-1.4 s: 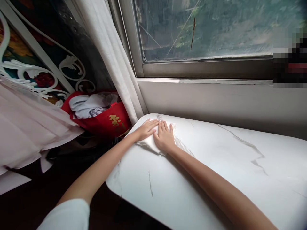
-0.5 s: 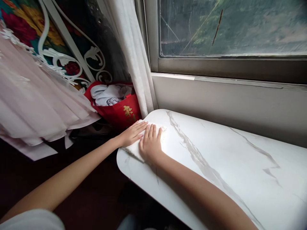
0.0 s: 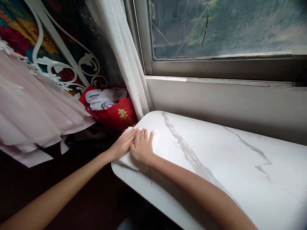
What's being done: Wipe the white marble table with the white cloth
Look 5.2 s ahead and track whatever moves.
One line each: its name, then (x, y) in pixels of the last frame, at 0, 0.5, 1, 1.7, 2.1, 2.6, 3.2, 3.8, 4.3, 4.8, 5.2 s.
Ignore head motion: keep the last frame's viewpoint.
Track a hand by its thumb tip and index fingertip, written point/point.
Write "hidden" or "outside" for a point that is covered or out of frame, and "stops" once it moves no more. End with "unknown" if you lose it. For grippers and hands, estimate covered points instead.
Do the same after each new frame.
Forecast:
white wiping cloth: (135, 148) (161, 119) (157, 137) (168, 154) (183, 125) (192, 140) (227, 225) (224, 136) (240, 165) outside (267, 160)
left hand: (134, 141)/(140, 132) (160, 112)/(165, 110) (157, 129)/(162, 123) (166, 144)/(172, 134) (184, 118)/(186, 115) (191, 131)/(194, 125) (221, 199)/(231, 181) (226, 128)/(227, 123) (244, 154)/(240, 143) outside (269, 151)/(268, 141)
right hand: (132, 143)/(138, 130) (161, 116)/(166, 109) (157, 133)/(163, 122) (169, 145)/(171, 133) (186, 119)/(187, 113) (193, 134)/(193, 125) (225, 206)/(229, 177) (228, 130)/(229, 122) (245, 159)/(241, 144) outside (276, 154)/(268, 140)

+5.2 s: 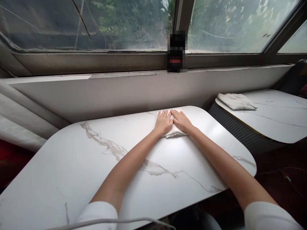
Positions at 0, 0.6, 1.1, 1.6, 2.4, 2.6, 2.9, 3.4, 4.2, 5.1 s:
white wiping cloth: (173, 125) (187, 129) (237, 166) (197, 118) (210, 133) (215, 145) (213, 157) (198, 163) (171, 116) (167, 196)
left hand: (171, 119)/(170, 112) (185, 124)/(181, 116) (238, 160)/(227, 141) (196, 112)/(191, 106) (211, 128)/(205, 118) (217, 140)/(212, 128) (214, 152)/(209, 137) (199, 157)/(195, 141) (170, 112)/(169, 106) (167, 200)/(169, 171)
right hand: (174, 119)/(171, 111) (187, 123)/(181, 115) (235, 155)/(226, 142) (197, 112)/(190, 106) (211, 127)/(205, 118) (218, 139)/(212, 127) (215, 152)/(209, 136) (201, 155)/(193, 139) (173, 111)/(169, 106) (171, 198)/(166, 176)

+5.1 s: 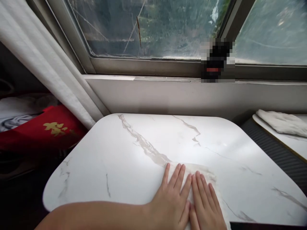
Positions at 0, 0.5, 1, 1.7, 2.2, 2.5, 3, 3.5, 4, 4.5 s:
white wiping cloth: (191, 201) (170, 130) (166, 124) (155, 207) (138, 174) (128, 133) (128, 125) (116, 180) (107, 216) (109, 133)
left hand: (190, 205)/(195, 177) (169, 125)/(170, 118) (165, 119)/(166, 114) (151, 192)/(160, 171) (134, 165)/(138, 150) (126, 128)/(128, 121) (124, 121)/(127, 115) (113, 170)/(120, 153) (104, 200)/(113, 174) (107, 127)/(112, 120)
right hand: (192, 204)/(192, 181) (171, 125)/(170, 117) (168, 119)/(168, 112) (153, 198)/(154, 175) (137, 168)/(137, 151) (127, 129)/(129, 120) (127, 121)/(127, 114) (113, 173)/(115, 154) (105, 207)/(106, 178) (106, 129)/(111, 120)

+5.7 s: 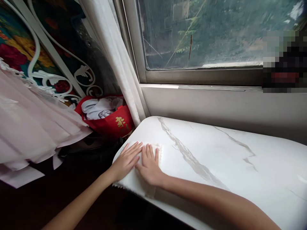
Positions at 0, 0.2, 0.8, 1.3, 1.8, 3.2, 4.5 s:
white wiping cloth: (139, 169) (153, 138) (170, 129) (183, 193) (192, 146) (238, 194) (249, 168)
left hand: (139, 156)/(145, 146) (152, 132)/(155, 126) (170, 124)/(173, 119) (179, 183)/(186, 164) (191, 139)/(194, 132) (236, 179)/(238, 165) (250, 158)/(247, 145)
right hand: (136, 160)/(143, 146) (153, 131)/(154, 126) (173, 124)/(174, 118) (184, 185)/(181, 163) (194, 139)/(194, 130) (240, 182)/(233, 163) (252, 160)/(249, 147)

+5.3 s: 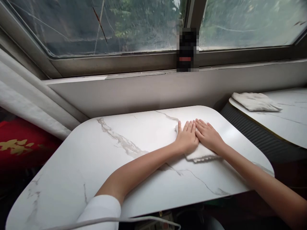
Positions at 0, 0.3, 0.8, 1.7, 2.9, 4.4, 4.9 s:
white wiping cloth: (197, 142) (197, 128) (205, 143) (219, 128) (223, 172) (180, 140) (173, 180)
left hand: (198, 135)/(195, 124) (197, 122)/(195, 114) (207, 137)/(202, 124) (220, 124)/(215, 115) (227, 171)/(223, 150) (178, 133)/(178, 123) (171, 165)/(174, 150)
right hand: (195, 129)/(191, 121) (196, 117)/(193, 112) (204, 130)/(196, 122) (218, 119)/(212, 114) (225, 164)/(220, 145) (178, 132)/(177, 123) (172, 170)/(170, 149)

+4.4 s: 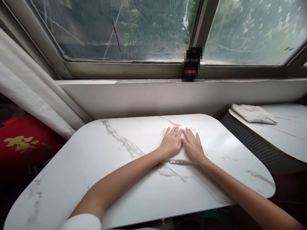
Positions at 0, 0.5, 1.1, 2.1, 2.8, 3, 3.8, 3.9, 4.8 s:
white wiping cloth: (183, 146) (178, 186) (161, 126) (159, 195) (140, 133) (140, 127) (133, 165) (128, 180) (114, 136)
left hand: (182, 139)/(182, 130) (176, 171)/(179, 156) (160, 119)/(162, 114) (161, 186)/(163, 162) (139, 126)/(141, 119) (138, 120)/(141, 115) (131, 152)/(136, 140) (127, 164)/(133, 149) (114, 127)/(118, 121)
right hand: (182, 138)/(181, 129) (177, 176)/(175, 154) (162, 121)/(162, 114) (160, 201)/(160, 168) (140, 127)/(141, 118) (140, 121)/(141, 113) (131, 156)/(133, 141) (127, 171)/(127, 151) (112, 129)/(117, 120)

